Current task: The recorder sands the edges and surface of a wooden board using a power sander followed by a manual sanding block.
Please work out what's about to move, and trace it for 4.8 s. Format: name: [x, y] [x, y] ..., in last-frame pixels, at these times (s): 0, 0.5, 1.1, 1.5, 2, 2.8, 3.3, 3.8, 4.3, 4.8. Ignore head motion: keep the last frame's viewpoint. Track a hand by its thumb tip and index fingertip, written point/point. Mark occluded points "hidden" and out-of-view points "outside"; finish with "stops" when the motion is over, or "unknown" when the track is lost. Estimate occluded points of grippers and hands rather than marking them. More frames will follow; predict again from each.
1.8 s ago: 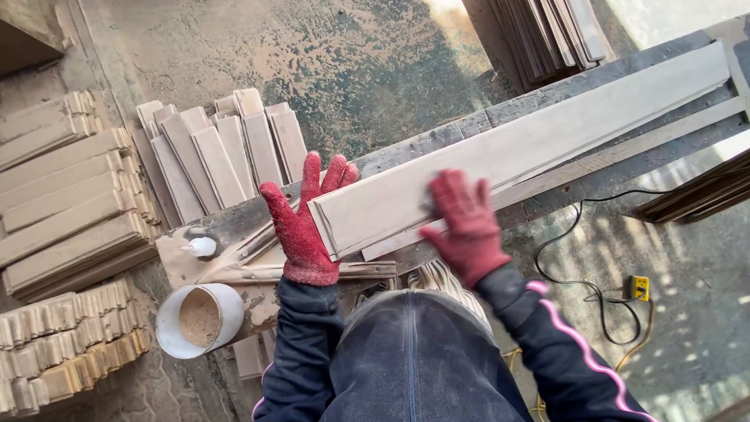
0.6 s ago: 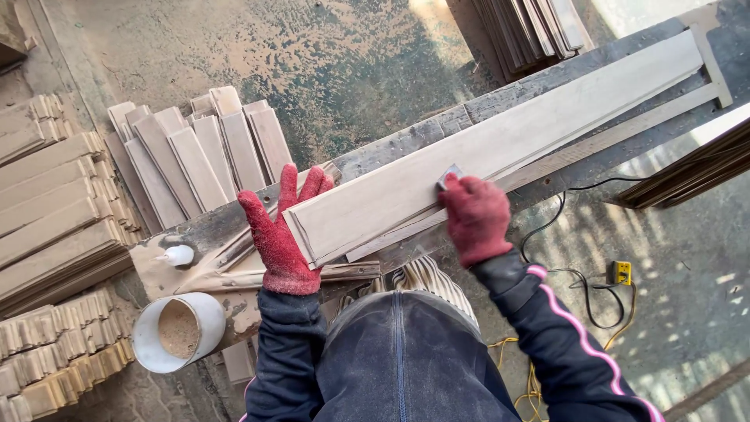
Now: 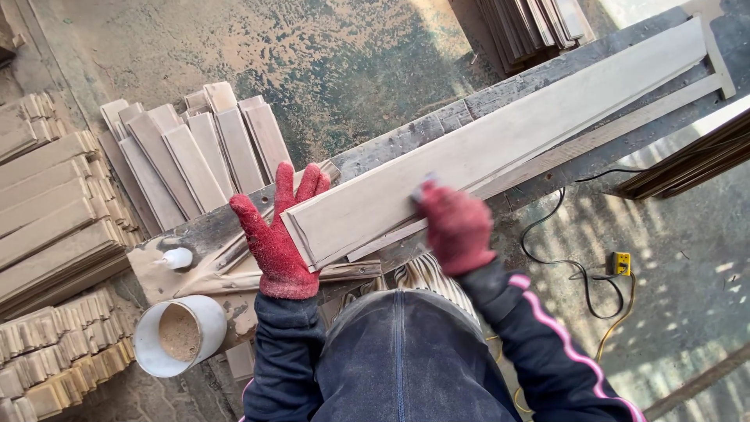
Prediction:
long pale wooden board: [495, 141] [488, 146] [486, 148] [491, 148] [502, 147] [515, 151] [519, 150] [514, 154] stops
small blue-grey sandpaper pad: [427, 190] [419, 191] [450, 169] [500, 165] [389, 218] [346, 238] [303, 207] [373, 216] [336, 239] [355, 238]
left hand: [232, 203]/[284, 167] [231, 200]/[285, 164] [230, 203]/[282, 164] [238, 199]/[290, 164] [244, 201]/[295, 166] [246, 204]/[302, 169] stops
right hand: [425, 198]/[426, 189] [408, 202]/[414, 194] [438, 185]/[442, 174] [481, 175]/[487, 174] [391, 227]/[392, 213] [343, 257]/[341, 225] [295, 285]/[299, 205] [350, 282]/[355, 208] [348, 299]/[332, 236] [374, 292]/[353, 235]

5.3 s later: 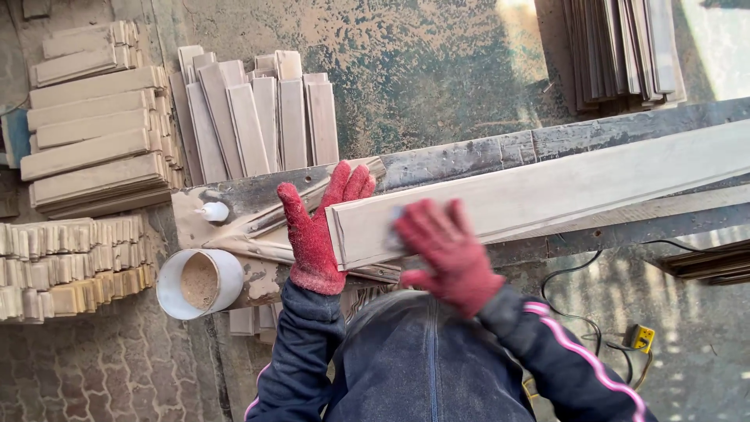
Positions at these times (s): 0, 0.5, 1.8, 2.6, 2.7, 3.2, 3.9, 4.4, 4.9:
long pale wooden board: [555, 189] [547, 186] [551, 177] [487, 191] [482, 186] [519, 194] stops
small blue-grey sandpaper pad: [404, 227] [365, 212] [374, 245] [602, 171] [562, 185] [660, 153] [746, 140] outside outside
left hand: [278, 187]/[343, 163] [277, 187]/[341, 163] [283, 181]/[349, 157] [298, 214]/[301, 211] [291, 215]/[285, 215] [310, 168]/[291, 168] [510, 193]/[494, 165] [585, 192]/[552, 162] [586, 194]/[553, 158]
right hand: [404, 281]/[401, 219] [364, 273]/[366, 202] [381, 293]/[372, 238] [549, 182]/[567, 159] [522, 210]/[525, 173] [602, 167]/[629, 144] [689, 156]/[700, 142] [698, 139]/[718, 120] [696, 160]/[699, 144]

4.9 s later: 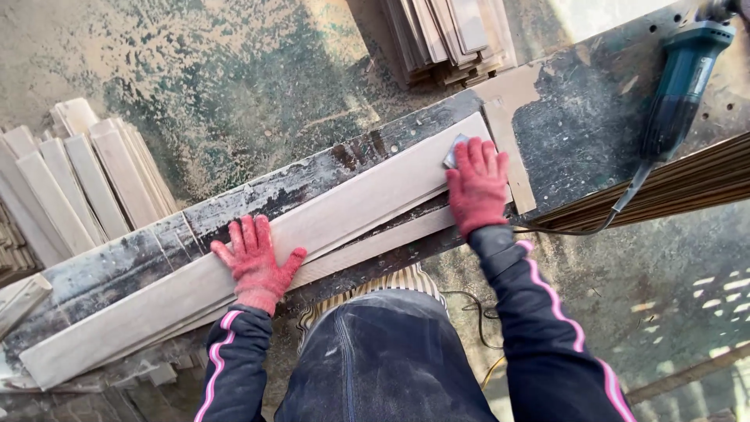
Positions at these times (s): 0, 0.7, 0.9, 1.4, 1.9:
small blue-grey sandpaper pad: [459, 152] [318, 237] [421, 156] [465, 165] [496, 234]
left hand: [306, 253]/[262, 220] [307, 257]/[261, 219] [309, 268]/[264, 220] [317, 263]/[274, 227] [290, 312]/[310, 286]
right hand: [440, 178]/[447, 154] [333, 244]/[321, 221] [418, 175]/[419, 150] [467, 177]/[469, 156] [406, 268]/[404, 241]

